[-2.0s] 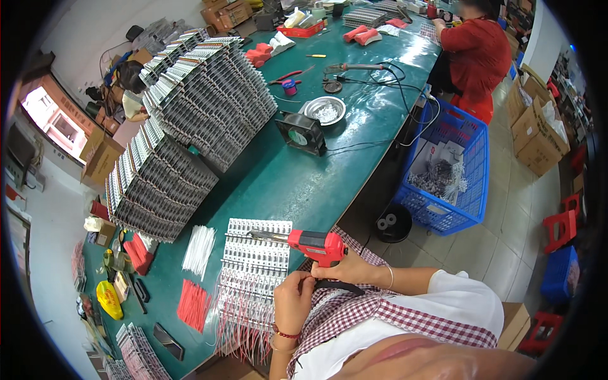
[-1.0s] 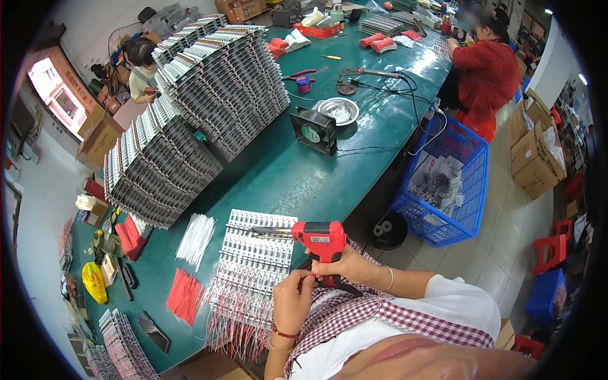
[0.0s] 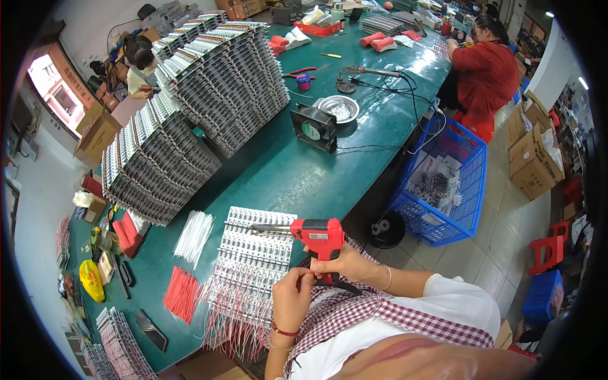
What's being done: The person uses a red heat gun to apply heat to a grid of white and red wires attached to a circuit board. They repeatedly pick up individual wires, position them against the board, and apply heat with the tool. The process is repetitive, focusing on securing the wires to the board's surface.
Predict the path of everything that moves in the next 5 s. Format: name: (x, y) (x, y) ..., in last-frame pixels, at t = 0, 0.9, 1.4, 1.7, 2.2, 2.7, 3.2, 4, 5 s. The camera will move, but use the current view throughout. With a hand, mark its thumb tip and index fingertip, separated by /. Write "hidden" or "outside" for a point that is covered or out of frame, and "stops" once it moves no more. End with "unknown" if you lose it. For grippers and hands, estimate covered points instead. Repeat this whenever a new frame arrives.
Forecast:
red soldering gun: (319, 234) (319, 223) (317, 217) (331, 215) (343, 234) (354, 253) (364, 254) (368, 254) (373, 258)
small bunch of red wires: hidden (273, 282) (272, 283) (269, 279) (264, 273) (265, 270) (263, 269) (263, 268) (270, 269)
left hand: (309, 274)/(309, 274) (275, 287)/(274, 284) (269, 286)/(268, 285) (261, 284)/(259, 283) (263, 283)/(262, 271) (264, 281)/(264, 271) (266, 278)/(265, 271) (265, 277)/(263, 271) (270, 277)/(269, 270)
right hand: (313, 266)/(305, 251) (313, 253)/(308, 240) (310, 245)/(305, 235) (327, 228)/(317, 227) (340, 253)/(332, 249) (346, 276)/(348, 277) (355, 281)/(353, 274) (357, 279)/(354, 272) (362, 284)/(359, 276)

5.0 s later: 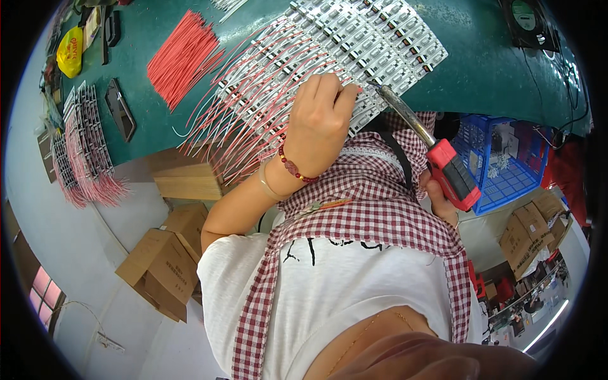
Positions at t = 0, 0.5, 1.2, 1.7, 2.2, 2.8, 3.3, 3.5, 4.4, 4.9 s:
red soldering gun: (452, 175) (447, 173) (457, 178) (447, 176) (453, 179) (449, 182) (452, 186) (452, 187) (450, 190) (445, 186)
small bunch of red wires: (357, 88) (357, 87) (362, 94) (360, 90) (361, 92) (368, 100) (367, 102) (368, 102) (371, 106) (372, 106)
left hand: (347, 98)/(356, 89) (347, 98)/(353, 89) (350, 107)/(357, 95) (352, 103)/(359, 95) (348, 106)/(359, 94) (353, 116)/(367, 101) (353, 115)/(367, 102) (351, 114)/(366, 101) (358, 119)/(373, 107) (358, 120)/(371, 107)
right hand: (420, 184)/(424, 172) (417, 182)/(424, 168) (423, 186)/(425, 178) (418, 186)/(422, 175) (422, 187)/(426, 176) (420, 189)/(423, 181) stops

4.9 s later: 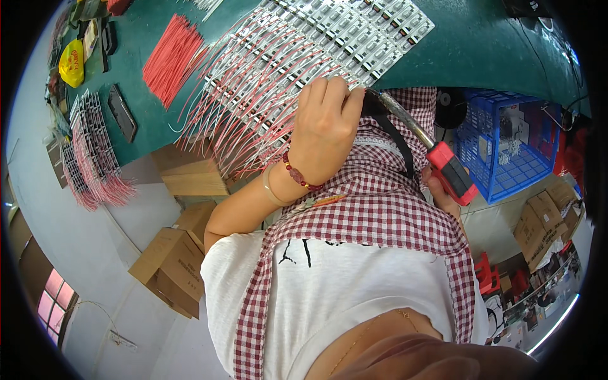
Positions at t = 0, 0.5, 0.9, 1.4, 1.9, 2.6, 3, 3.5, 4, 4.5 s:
red soldering gun: (450, 173) (468, 169) (503, 113) (505, 87) (513, 87) (512, 84) (517, 90) (522, 91) (527, 98) (526, 97)
left hand: (348, 104)/(361, 90) (350, 103)/(359, 92) (249, 60)/(241, 64) outside outside outside outside outside outside outside
right hand: (423, 177)/(427, 169) (441, 178)/(438, 160) (495, 126)/(471, 101) (501, 94)/(471, 70) (510, 97)/(486, 78) (509, 96)/(487, 79) (513, 99)/(493, 84) (518, 102)/(499, 85) (523, 107)/(505, 89) (522, 106)/(504, 90)

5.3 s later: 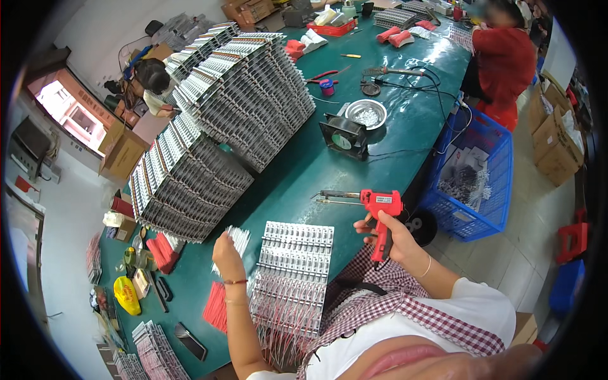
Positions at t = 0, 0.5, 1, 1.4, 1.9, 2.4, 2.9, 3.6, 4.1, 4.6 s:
red soldering gun: (381, 204) (373, 204) (375, 205) (372, 208) (341, 205) (328, 201) (336, 196) (347, 192) (346, 192) (308, 229)
small bunch of white wires: (231, 236) (227, 242) (216, 250) (221, 256) (287, 324) (288, 313) (298, 314) (266, 288) (253, 250) (243, 285)
left hand: (229, 240)/(230, 237) (232, 247)/(233, 246) (215, 248)/(214, 242) (219, 256)/(221, 249) (320, 314)/(322, 308) (325, 313)/(326, 308) (332, 324)/(329, 321) (266, 293)/(271, 290) (249, 252)/(252, 250) (261, 261)/(260, 250)
right hand: (382, 211)/(369, 219) (375, 212)/(362, 220) (375, 213)/(362, 220) (372, 215)/(359, 223) (343, 211)/(331, 217) (326, 207)/(319, 220) (337, 201)/(329, 211) (350, 196)/(338, 209) (349, 201)/(339, 210) (308, 245)/(313, 246)

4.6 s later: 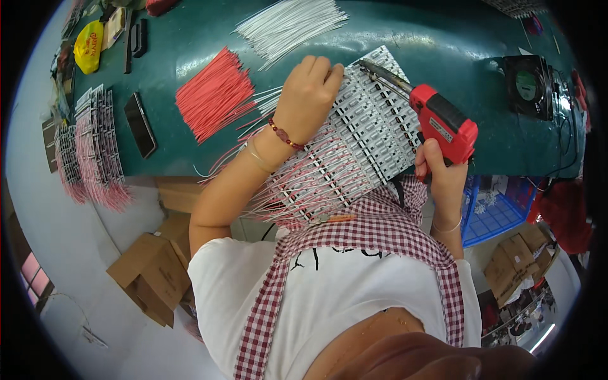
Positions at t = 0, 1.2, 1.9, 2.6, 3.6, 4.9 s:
red soldering gun: (441, 122) (438, 122) (439, 93) (482, 115) (476, 148) (445, 158)
small bunch of white wires: (274, 98) (273, 87) (403, 134) (308, 59) (407, 156) (400, 168)
left hand: (328, 82)/(342, 67) (326, 81)/(343, 69) (377, 124)/(400, 117) (315, 44)/(323, 33) (393, 153)/(396, 146) (390, 173)/(390, 167)
right hand: (424, 138)/(422, 140) (415, 143)/(421, 141) (419, 118)/(409, 104) (463, 134)/(445, 109) (427, 164)/(443, 136) (401, 173)/(408, 163)

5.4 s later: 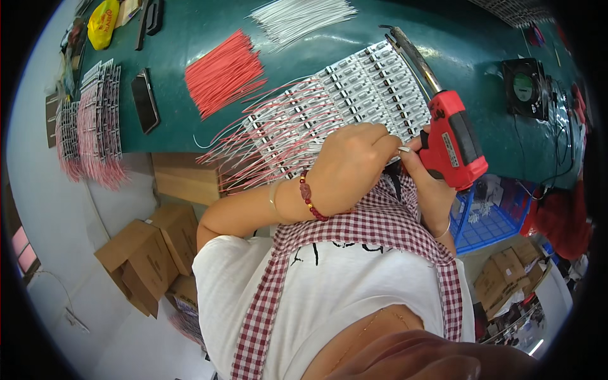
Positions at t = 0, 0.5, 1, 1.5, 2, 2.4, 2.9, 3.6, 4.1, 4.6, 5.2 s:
red soldering gun: (453, 141) (464, 129) (438, 115) (435, 119) (441, 121) (452, 133) (440, 133) (445, 141) (439, 146) (450, 153) (439, 158)
small bunch of white wires: (403, 149) (271, 77) (284, 71) (283, 72) (283, 72) (283, 69) (287, 79) (287, 77) (291, 86) (291, 81) (296, 93)
left hand: (389, 154)/(392, 147) (332, 70)/(346, 60) (338, 69)/(352, 58) (337, 69)/(351, 58) (338, 69)/(350, 58) (337, 67)/(349, 56) (344, 76)/(355, 66) (346, 75)/(356, 64) (350, 85)/(361, 73) (349, 84)/(361, 72) (354, 93)/(367, 80)
right hand: (402, 155)/(422, 126) (436, 142)/(439, 125) (413, 133)/(420, 130) (411, 136)/(416, 130) (413, 137)/(421, 128) (421, 145)/(426, 144) (414, 148)/(420, 143) (415, 155)/(422, 148) (412, 159)/(420, 150) (420, 166)/(425, 158) (414, 169)/(419, 163)

